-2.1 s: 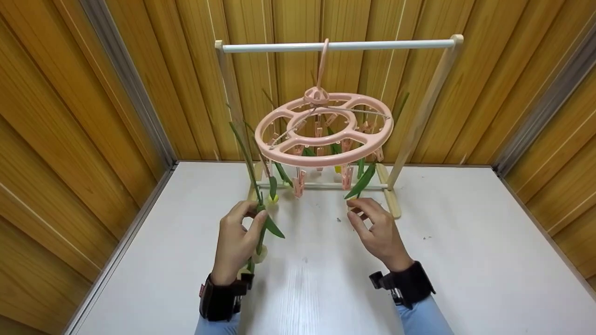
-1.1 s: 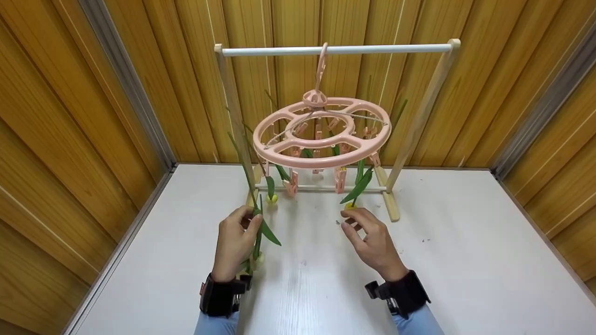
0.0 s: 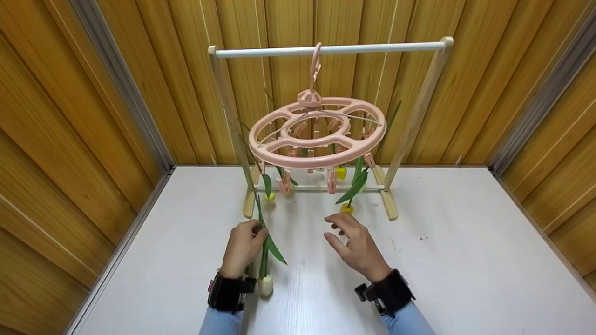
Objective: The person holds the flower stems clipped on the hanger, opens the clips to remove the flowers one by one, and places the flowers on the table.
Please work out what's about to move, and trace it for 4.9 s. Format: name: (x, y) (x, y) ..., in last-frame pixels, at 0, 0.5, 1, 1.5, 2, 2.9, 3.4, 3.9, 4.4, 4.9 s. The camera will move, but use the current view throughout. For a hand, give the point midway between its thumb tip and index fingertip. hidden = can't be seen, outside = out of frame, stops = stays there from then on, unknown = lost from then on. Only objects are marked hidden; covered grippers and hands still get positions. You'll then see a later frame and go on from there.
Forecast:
cream tulip with green stem: (264, 231) (270, 235) (273, 238) stops
left hand: (272, 234) (275, 244) (273, 245) (274, 248) (276, 248) (283, 245) (280, 230) (286, 216) (310, 217) (325, 216)
right hand: (330, 230) (320, 238) (318, 240) (318, 240) (316, 242) (316, 242) (321, 238) (337, 218) (376, 182) (382, 163)

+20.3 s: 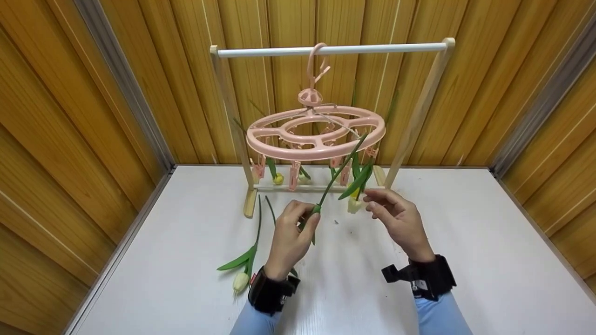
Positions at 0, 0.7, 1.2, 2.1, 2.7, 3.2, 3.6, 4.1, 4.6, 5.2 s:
yellow tulip with green stem: (317, 208) (324, 211) (330, 215) (342, 224) (346, 230) (340, 230) (333, 228) (322, 227) (316, 228) (311, 236)
left hand: (324, 216) (331, 220) (337, 226) (347, 237) (350, 244) (344, 243) (337, 242) (327, 239) (320, 239) (309, 244)
right hand: (372, 202) (384, 208) (386, 207) (386, 207) (380, 209) (378, 210) (373, 213) (362, 218) (354, 222) (351, 225)

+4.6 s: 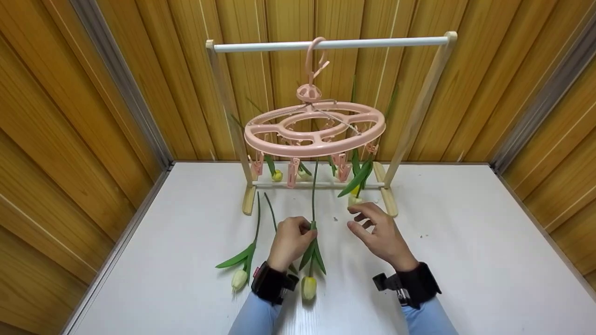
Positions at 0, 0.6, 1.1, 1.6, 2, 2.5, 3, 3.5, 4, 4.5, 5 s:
yellow tulip with green stem: (314, 227) (309, 235) (302, 239) (299, 241) (298, 242) (297, 243) (304, 262) stops
left hand: (319, 236) (308, 242) (301, 245) (300, 249) (301, 251) (299, 247) (304, 240) (318, 235) (334, 223) (349, 206) (356, 196)
right hand: (353, 219) (351, 222) (350, 221) (351, 222) (351, 221) (351, 221) (353, 220) (367, 209) (378, 192) (382, 176) (383, 160)

